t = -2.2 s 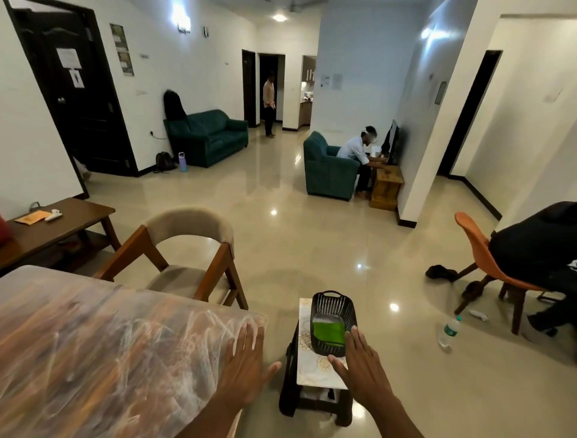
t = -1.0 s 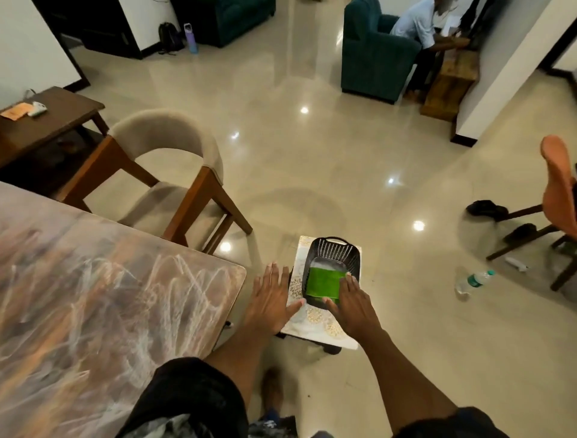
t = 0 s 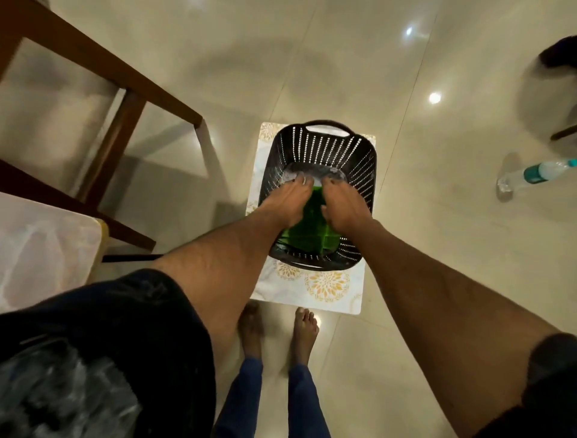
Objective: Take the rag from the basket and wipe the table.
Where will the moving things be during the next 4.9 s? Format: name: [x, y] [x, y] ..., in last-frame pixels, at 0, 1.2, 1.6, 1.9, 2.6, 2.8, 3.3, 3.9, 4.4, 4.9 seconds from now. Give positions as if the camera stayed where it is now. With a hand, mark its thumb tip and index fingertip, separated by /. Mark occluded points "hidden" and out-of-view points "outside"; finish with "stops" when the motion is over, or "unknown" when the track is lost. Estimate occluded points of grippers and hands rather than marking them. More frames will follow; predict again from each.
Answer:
green rag: [312, 222] [316, 153] outside hidden hidden hidden outside outside outside outside
left hand: [291, 208]/[310, 175] [284, 124]/[283, 124] outside unknown
right hand: [325, 207]/[326, 188] [354, 138]/[353, 137] unknown

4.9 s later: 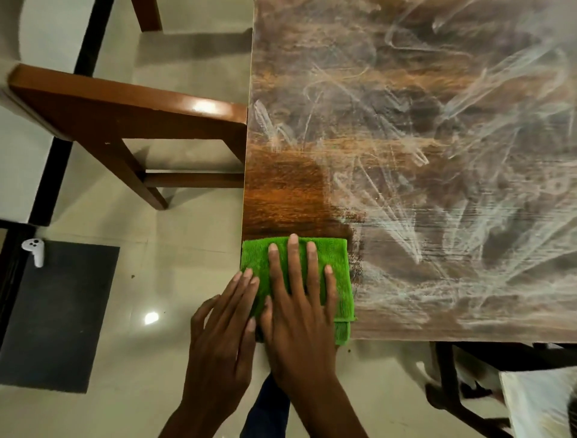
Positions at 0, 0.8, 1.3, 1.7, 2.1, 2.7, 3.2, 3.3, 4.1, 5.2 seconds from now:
green rag: [298, 287] [315, 261] [353, 218] [307, 290] [385, 179] [391, 193] [401, 255] [404, 274] [376, 302] [493, 240]
left hand: [251, 318]/[252, 278] [268, 204]/[258, 167] [297, 185]/[294, 154] [291, 179]/[291, 151] [329, 208]/[322, 168] [327, 210]/[322, 169] [329, 211]/[323, 169] [330, 212]/[322, 170] [329, 211]/[331, 173] [432, 205]/[422, 171]
right hand: [271, 297]/[282, 250] [285, 265]/[300, 222] [330, 218]/[352, 179] [282, 296]/[310, 256] [359, 174]/[382, 139] [366, 187]/[390, 149] [376, 255]/[396, 215] [378, 272]/[397, 232] [347, 316]/[378, 267] [467, 243]/[493, 203]

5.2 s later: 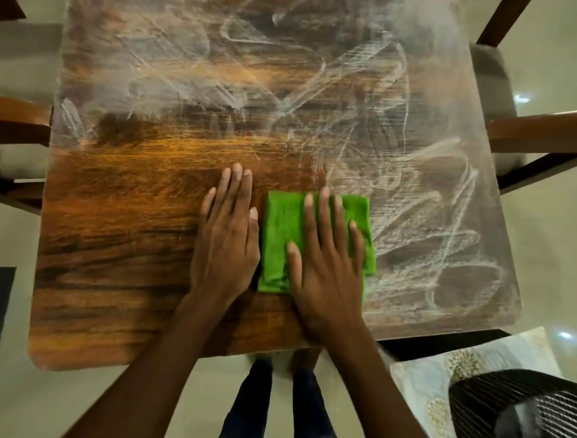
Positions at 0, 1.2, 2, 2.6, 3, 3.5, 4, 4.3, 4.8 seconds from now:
green rag: [316, 242] [374, 224] [398, 228] [453, 250] [462, 241] [423, 309] [473, 210] [499, 278] [512, 208]
left hand: [252, 209]/[243, 172] [272, 216]/[256, 170] [272, 214]/[256, 170] [349, 230]/[335, 181] [347, 216]/[345, 180] [358, 201]/[349, 171] [362, 219]/[351, 178] stops
right hand: [293, 247]/[315, 203] [319, 241]/[339, 197] [333, 232]/[358, 190] [398, 248]/[424, 210] [392, 241]/[413, 202] [354, 320]/[375, 275] [397, 206]/[419, 169] [426, 280]/[446, 240] [431, 212]/[450, 173]

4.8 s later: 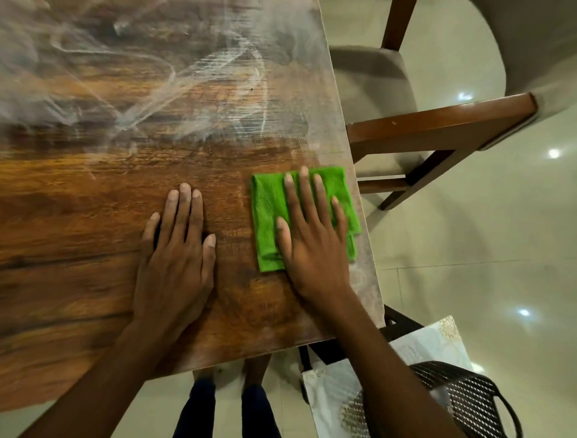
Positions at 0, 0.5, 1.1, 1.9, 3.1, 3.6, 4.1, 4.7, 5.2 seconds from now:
green rag: [304, 218] [321, 225] [331, 285] [217, 334] [346, 287] stops
left hand: [207, 236]/[191, 194] [253, 223]/[235, 181] [251, 223]/[235, 181] [217, 208]/[221, 172] unknown
right hand: [284, 220]/[297, 180] [303, 223]/[318, 182] [314, 295]/[328, 252] [163, 363]/[182, 307] unknown

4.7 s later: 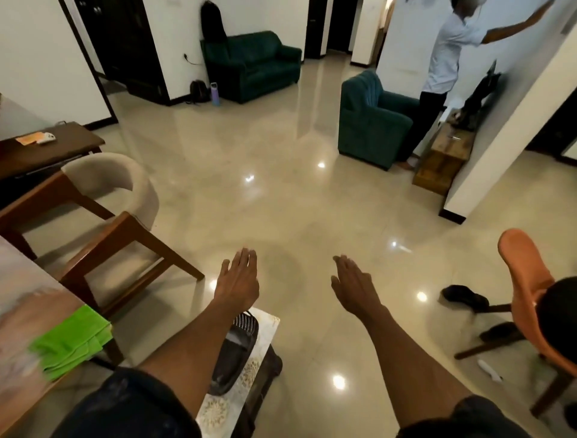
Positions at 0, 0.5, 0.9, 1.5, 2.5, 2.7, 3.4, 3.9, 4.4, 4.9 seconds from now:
left hand: [253, 274]/[249, 244] [250, 241]/[243, 219] [270, 203]/[263, 185] [285, 172]/[271, 163] [208, 161]/[190, 159] [184, 166]/[165, 167] [156, 210]/[150, 229] [119, 234]/[117, 257] [78, 265]/[63, 290] [95, 311]/[79, 338]
right hand: [336, 281]/[339, 263] [311, 232]/[310, 218] [315, 189]/[315, 180] [313, 166]/[310, 160] [224, 151]/[217, 148] [197, 148]/[187, 143] [132, 180]/[113, 180] [89, 202]/[64, 204] [54, 247]/[28, 254] [78, 313]/[55, 331]

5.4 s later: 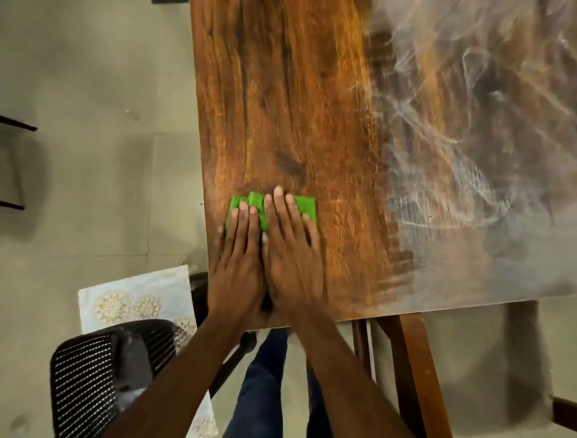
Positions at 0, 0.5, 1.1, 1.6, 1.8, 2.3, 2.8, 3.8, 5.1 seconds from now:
green rag: [270, 230] [320, 278] [371, 244] [382, 287] [392, 229] [380, 264] [404, 191] [440, 204] [489, 218]
left hand: [266, 247]/[251, 213] [308, 309]/[297, 272] [312, 220]/[300, 183] [333, 214]/[327, 177] [334, 215]/[328, 178] [332, 213]/[325, 177] [336, 216]/[328, 178] [403, 206]/[392, 168] [404, 207]/[394, 168]
right hand: [266, 233]/[275, 197] [320, 290]/[328, 253] [360, 223]/[384, 187] [357, 284]/[382, 243] [380, 213]/[404, 179] [364, 256]/[389, 223] [397, 180]/[418, 145] [439, 197]/[449, 161] [496, 218]/[525, 185]

